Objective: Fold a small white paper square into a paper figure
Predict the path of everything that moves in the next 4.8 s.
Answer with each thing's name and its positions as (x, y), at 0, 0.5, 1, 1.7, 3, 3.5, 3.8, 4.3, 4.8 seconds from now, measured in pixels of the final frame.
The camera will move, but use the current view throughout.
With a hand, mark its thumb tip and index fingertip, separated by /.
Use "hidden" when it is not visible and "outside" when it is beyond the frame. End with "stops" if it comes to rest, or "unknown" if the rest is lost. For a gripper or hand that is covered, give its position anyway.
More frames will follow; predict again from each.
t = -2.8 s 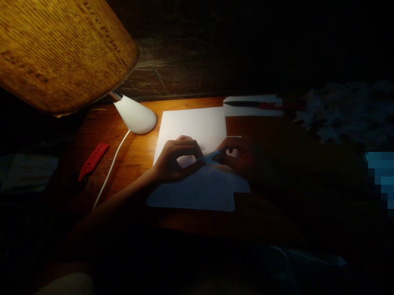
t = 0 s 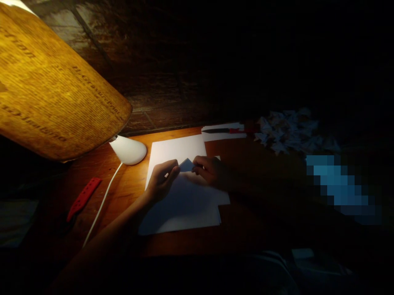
small folded white paper: (187, 166) (179, 165) (180, 166) (177, 166) (175, 160) (178, 164) (177, 165) (177, 168) (177, 169)
left hand: (180, 166)/(171, 180) (178, 162)/(169, 176) (176, 161)/(168, 178) (176, 162)/(169, 175) (175, 159)/(172, 173) (177, 160)/(169, 171) (175, 160)/(168, 171) (176, 162)/(166, 174) (177, 166)/(168, 176)
right hand: (190, 169)/(195, 173) (170, 160)/(181, 167) (170, 158)/(183, 168) (170, 160)/(182, 168) (170, 159)/(182, 167) (168, 170)/(189, 170) (169, 171)/(187, 170) (169, 174)/(186, 174) (169, 160)/(184, 169)

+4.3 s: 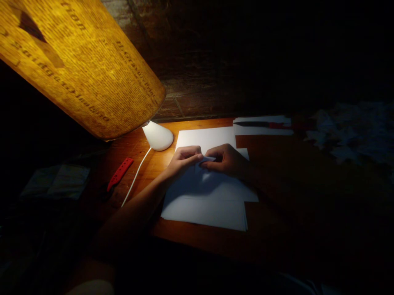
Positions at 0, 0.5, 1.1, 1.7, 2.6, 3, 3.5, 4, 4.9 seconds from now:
small folded white paper: (206, 161) (206, 163) (207, 161) (202, 155) (201, 161) (202, 157) (204, 145) (207, 145) (203, 149)
left hand: (205, 155)/(192, 165) (206, 159)/(194, 167) (206, 157)/(197, 169) (207, 157)/(200, 162) (205, 154)/(193, 167) (201, 149)/(196, 163) (200, 148)/(196, 146) (208, 155)/(201, 142) (207, 157)/(194, 145)
right hand: (197, 167)/(214, 168) (199, 152)/(213, 163) (200, 149)/(214, 161) (202, 151)/(211, 161) (201, 156)/(212, 164) (202, 151)/(211, 159) (206, 140)/(209, 149) (204, 149)/(206, 140) (201, 150)/(211, 149)

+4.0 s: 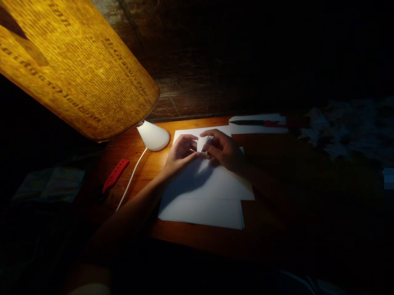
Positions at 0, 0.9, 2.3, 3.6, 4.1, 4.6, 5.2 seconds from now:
small folded white paper: (203, 144) (199, 148) (211, 158) (215, 161) (217, 162) (219, 163) (220, 163)
left hand: (204, 154)/(196, 142) (202, 157)/(189, 144) (201, 164)/(210, 163) (201, 169)/(214, 167) (203, 172)/(215, 170) (204, 172)/(218, 171) (204, 173)/(220, 170)
right hand: (200, 148)/(201, 139) (197, 149)/(207, 149) (216, 156)/(222, 159) (221, 158)/(215, 159) (220, 161)/(215, 160) (217, 159)/(218, 162) (218, 153)/(221, 157)

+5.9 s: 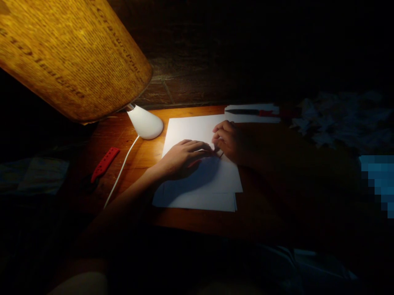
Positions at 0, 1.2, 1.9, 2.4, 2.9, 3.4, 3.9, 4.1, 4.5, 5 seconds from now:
right hand: (214, 140)/(215, 144) (223, 146)/(214, 148) (223, 146)/(214, 149) (223, 146)/(215, 149) (222, 145)/(217, 148) (222, 146)/(218, 149) (221, 146)/(218, 148) stops

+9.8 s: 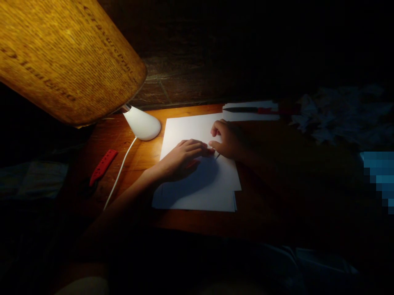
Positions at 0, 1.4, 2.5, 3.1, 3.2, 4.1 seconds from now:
left hand: (198, 161)/(212, 158) (197, 160)/(212, 157) (197, 164)/(198, 164) (199, 161)/(200, 162) stops
right hand: (212, 143)/(215, 136) (213, 140)/(219, 136) (207, 175)/(226, 172) (207, 174)/(225, 174) (207, 173)/(226, 173) (207, 148)/(213, 143)

